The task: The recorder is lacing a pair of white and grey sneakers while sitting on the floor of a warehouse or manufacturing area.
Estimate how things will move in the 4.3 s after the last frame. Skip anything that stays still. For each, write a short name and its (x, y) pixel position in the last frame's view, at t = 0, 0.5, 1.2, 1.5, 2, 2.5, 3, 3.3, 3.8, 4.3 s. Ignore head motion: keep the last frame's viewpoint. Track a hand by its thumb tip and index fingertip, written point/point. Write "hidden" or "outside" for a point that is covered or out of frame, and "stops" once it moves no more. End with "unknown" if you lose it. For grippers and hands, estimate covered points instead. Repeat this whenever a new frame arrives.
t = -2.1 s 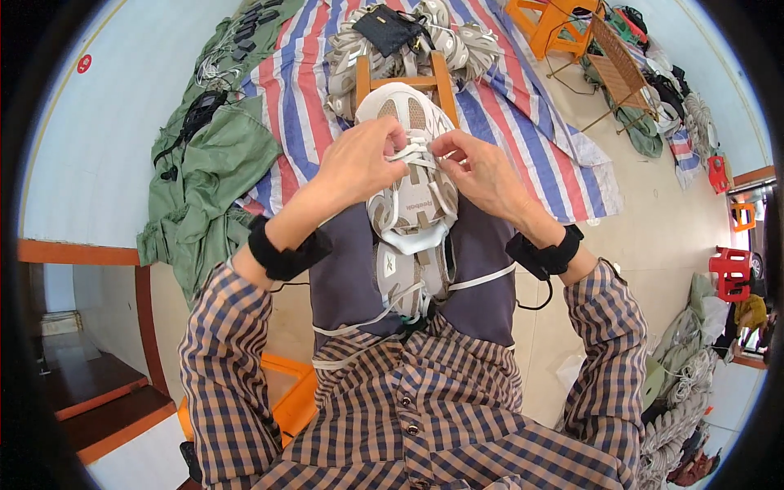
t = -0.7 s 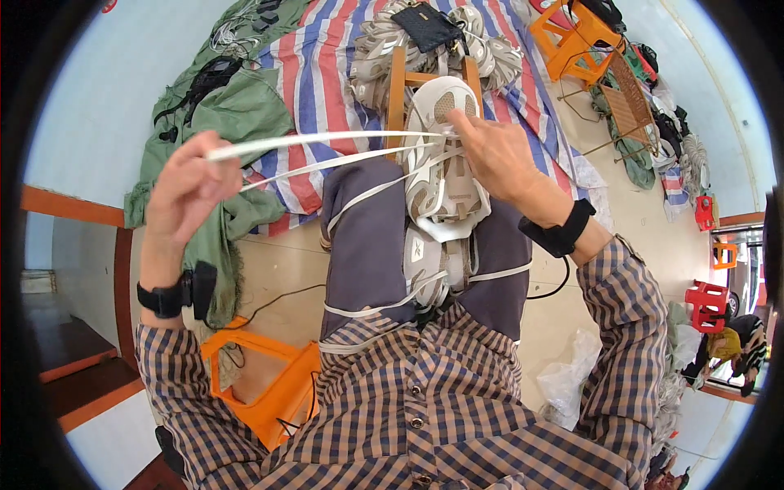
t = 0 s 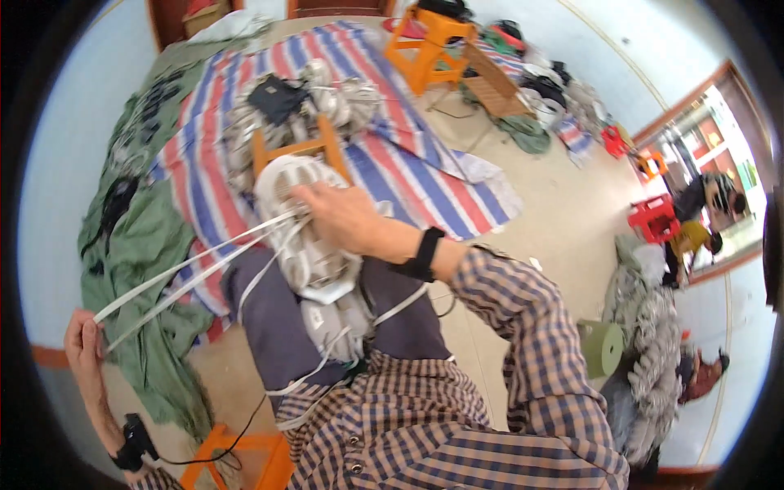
white and grey sneaker upper: (306, 229) (312, 229) (312, 232) (314, 232) (313, 231) (317, 227) (327, 222) (326, 225) (336, 182) (381, 265)
white shoelace: (200, 268) (185, 267) (312, 207) (317, 211) (418, 181) (408, 188) (334, 216) (328, 216) (287, 281) (310, 302)
left hand: (85, 327)/(95, 326) (76, 306)/(79, 318) (321, 245)/(292, 196) (319, 246)/(296, 200) (308, 249)/(291, 216) (302, 252)/(285, 221) (300, 253)/(277, 220) (276, 233)/(269, 221) (277, 251)/(275, 226) (282, 255)/(275, 212)
right hand: (321, 213)/(300, 193) (314, 226)/(296, 202) (329, 207)/(305, 180) (334, 186)/(312, 172) (541, 149)/(542, 136) (553, 170)/(549, 159) (444, 258)/(440, 246) (404, 241)/(397, 232) (323, 253)/(321, 243) (445, 241)/(446, 232)

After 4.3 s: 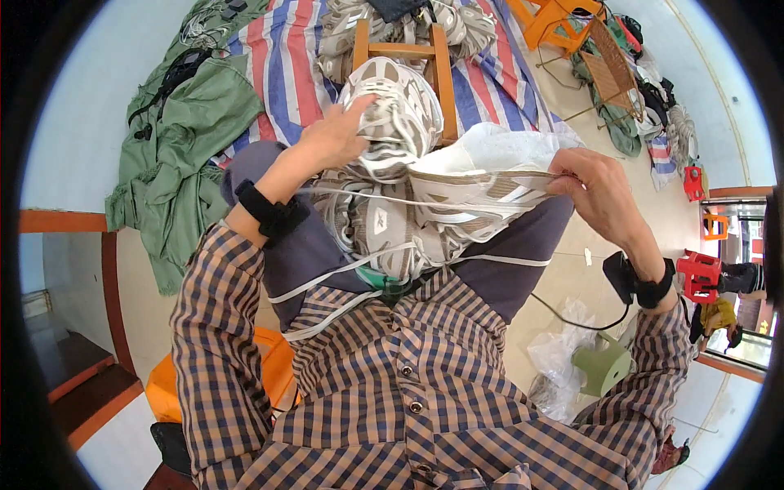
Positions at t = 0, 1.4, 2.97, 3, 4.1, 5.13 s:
white and grey sneaker upper: (484, 181) (492, 149) (504, 118) stops
white and grey sneaker upper: (392, 119) (386, 127) (417, 127) stops
white shoelace: (392, 120) (392, 120) (392, 120) (392, 120) (392, 120) (432, 127)
left hand: (363, 143)/(369, 96) (436, 279)/(445, 267) (408, 151)/(379, 105) (408, 147)/(382, 103) (382, 166)/(377, 122) (393, 135)/(395, 123)
right hand: (557, 184)/(562, 175) (487, 231)/(475, 218) (450, 168)/(453, 153) (444, 163)/(448, 148) (453, 161)/(459, 152) (455, 157)/(457, 146)

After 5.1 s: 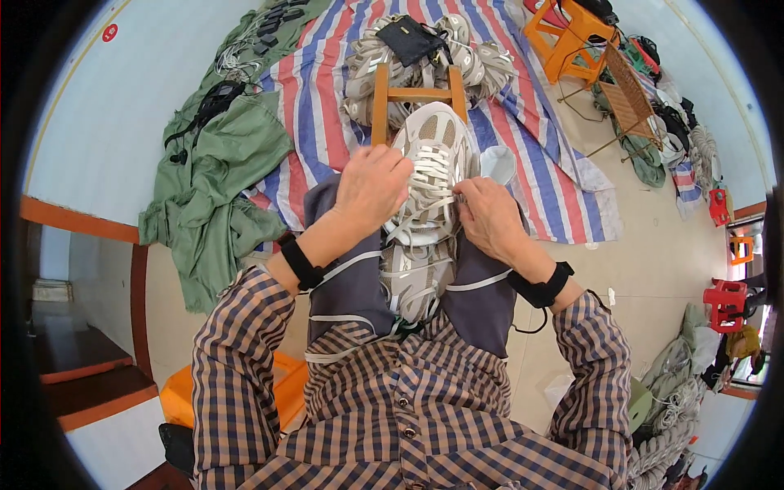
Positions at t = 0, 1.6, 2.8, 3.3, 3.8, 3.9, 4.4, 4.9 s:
left hand: (401, 184)/(402, 173) (390, 185)/(398, 169) (353, 185)/(366, 176) (397, 195)/(400, 187) (394, 194)/(398, 185) (380, 181)/(387, 174) (341, 176)/(345, 162) (404, 185)/(398, 173)
right hand: (461, 204)/(463, 193) (451, 196)/(458, 193) (480, 198)/(480, 192) (491, 195)/(483, 190) (534, 190)/(530, 171) (517, 191)/(512, 173) (458, 196)/(457, 184) (437, 200)/(444, 196)

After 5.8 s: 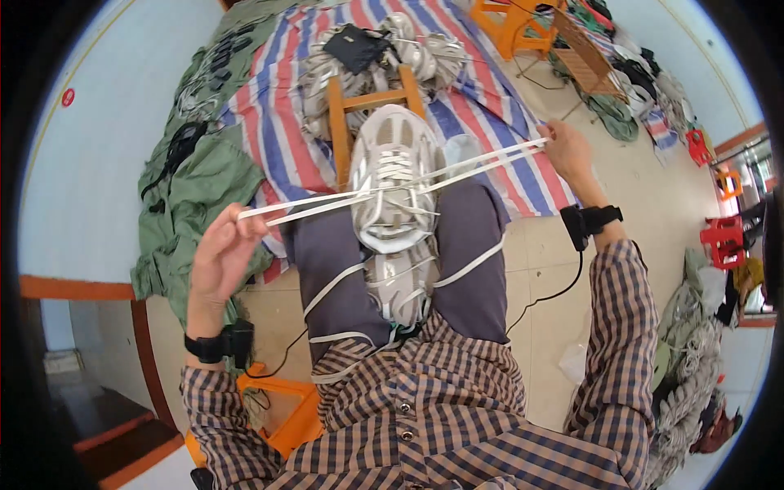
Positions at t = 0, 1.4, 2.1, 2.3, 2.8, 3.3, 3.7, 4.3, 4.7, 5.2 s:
white shoelace: (394, 187) (383, 176) (376, 177) (384, 184) (385, 182) (385, 182) (385, 182) (386, 178) (388, 178) (381, 178)
left hand: (241, 227)/(248, 234) (371, 194)/(369, 181) (352, 202)/(358, 182) (339, 196)/(344, 176) (321, 169)/(327, 160) (312, 170)/(316, 161) (346, 201)/(333, 173) (337, 186)/(334, 158) (341, 153)/(344, 132) (355, 203)/(348, 190)
right hand: (544, 129)/(552, 135) (396, 188)/(400, 186) (392, 199)/(390, 187) (445, 174)/(438, 166) (594, 145)/(587, 139) (705, 192)/(700, 183) (653, 177)/(647, 169) (461, 161)/(455, 157) (439, 132)/(430, 125) (394, 212)/(406, 186)

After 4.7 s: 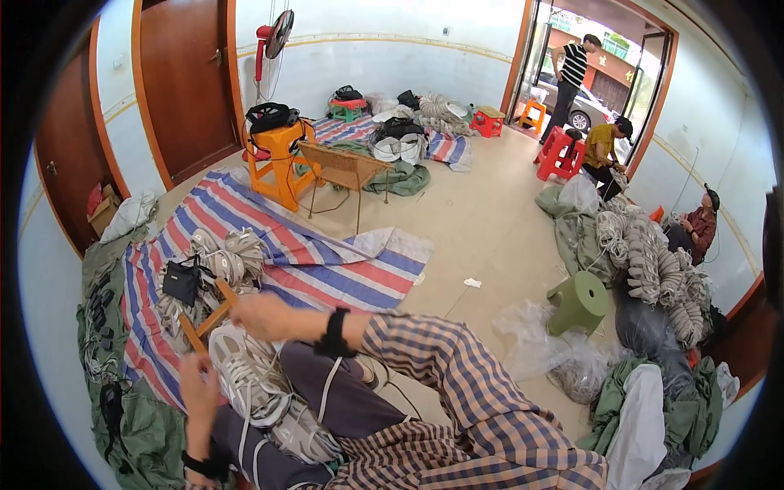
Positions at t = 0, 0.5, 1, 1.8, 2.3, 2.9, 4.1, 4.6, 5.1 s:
white and grey sneaker upper: (249, 372) (247, 369) (243, 373) (248, 367) (248, 368) (248, 366) (246, 368) (246, 367) (233, 379)
white shoelace: (243, 372) (245, 374) (241, 377) (239, 370) (239, 373) (238, 366) (235, 367) (233, 363) (229, 386)
left hand: (208, 372)/(200, 358) (242, 400)/(231, 394) (238, 407)/(229, 398) (232, 389)/(230, 389) (239, 393)/(234, 390) (243, 394)/(238, 387) (239, 388)/(234, 380) (240, 378)/(232, 375) (158, 289)/(161, 290)
right hand: (250, 324)/(243, 323) (269, 391)/(265, 369) (273, 396)/(269, 380) (263, 379)/(251, 370) (265, 383)/(250, 374) (263, 383)/(250, 373) (261, 384)/(246, 372) (260, 384)/(244, 371) (213, 248)/(209, 245)

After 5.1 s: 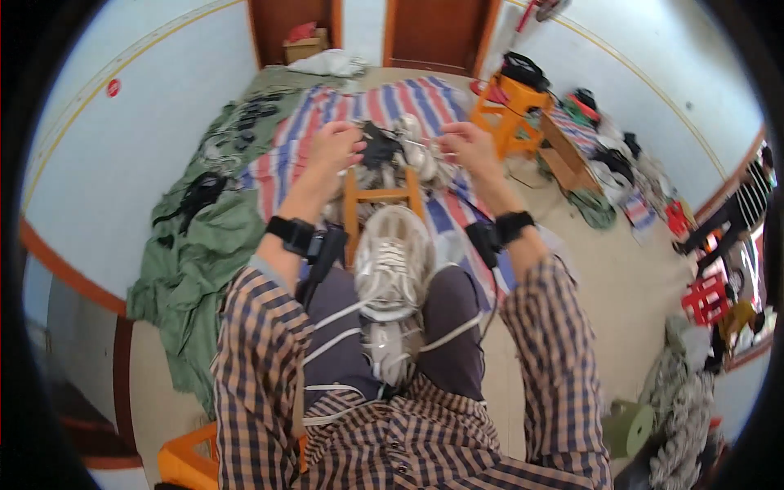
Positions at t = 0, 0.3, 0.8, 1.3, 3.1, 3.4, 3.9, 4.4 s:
white and grey sneaker upper: (392, 262) (392, 262) (388, 265) (392, 262) (390, 265) (392, 265) (381, 269) (375, 269)
left hand: (359, 136)/(358, 139) (349, 224)/(351, 216) (356, 271)/(358, 260) (366, 263)/(365, 255) (364, 264)/(360, 267) (376, 266)/(372, 267) (360, 273)/(363, 282) (336, 262)/(331, 274)
right hand: (442, 142)/(438, 136) (412, 218)/(408, 215) (379, 278)/(377, 266) (379, 271)/(377, 252) (457, 225)/(461, 223) (459, 169)/(454, 161) (401, 278)/(395, 263) (427, 259)/(430, 258)

